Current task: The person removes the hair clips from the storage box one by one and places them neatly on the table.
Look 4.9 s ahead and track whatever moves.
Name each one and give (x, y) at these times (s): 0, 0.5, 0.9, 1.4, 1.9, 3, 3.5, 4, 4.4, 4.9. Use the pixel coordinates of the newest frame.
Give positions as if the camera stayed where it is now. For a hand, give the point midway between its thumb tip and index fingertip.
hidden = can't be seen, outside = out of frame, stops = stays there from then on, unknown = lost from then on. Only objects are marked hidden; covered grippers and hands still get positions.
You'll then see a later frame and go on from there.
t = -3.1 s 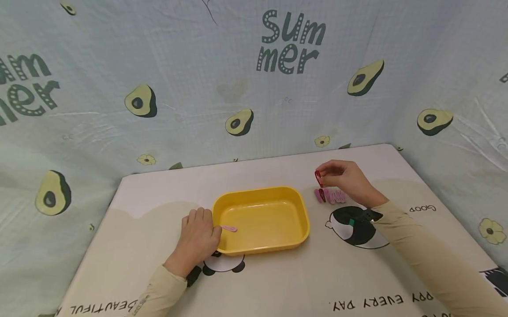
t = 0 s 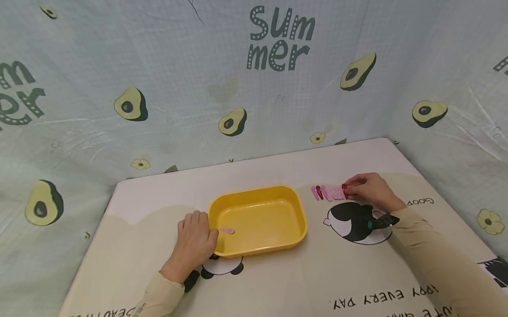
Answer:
right hand: (342, 187) (343, 188) (345, 184) (347, 180) (329, 171) (274, 179) (254, 186) (235, 194) (226, 204) (218, 213)

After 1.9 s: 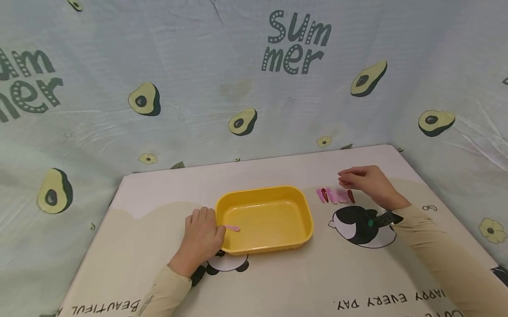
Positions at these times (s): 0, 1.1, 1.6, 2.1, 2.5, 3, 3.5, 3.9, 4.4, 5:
right hand: (337, 174) (283, 180) (263, 186) (244, 193) (235, 202) (227, 211) (227, 219) (226, 224) (227, 225) (230, 226)

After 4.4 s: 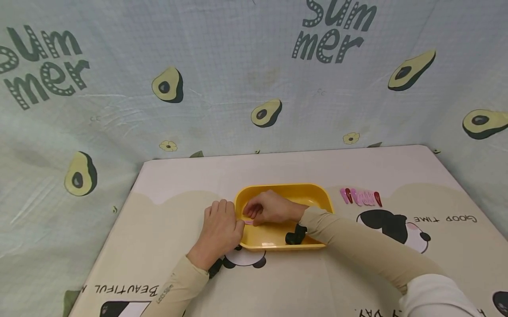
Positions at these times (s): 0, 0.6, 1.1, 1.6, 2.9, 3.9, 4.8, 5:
pink hair clip: (249, 223) (251, 225) (252, 223) (254, 219) (273, 203) (305, 187) (335, 182) (341, 182)
right hand: (246, 220) (249, 221) (248, 222) (250, 219) (268, 201) (300, 184) (331, 180) (337, 180)

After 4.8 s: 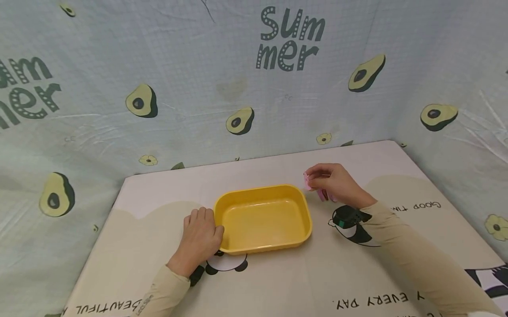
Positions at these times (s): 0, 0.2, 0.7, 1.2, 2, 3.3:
pink hair clip: (307, 180) (312, 181) (328, 181) (341, 187) (354, 190) (359, 192)
right hand: (304, 179) (309, 179) (324, 179) (336, 182) (349, 185) (356, 187)

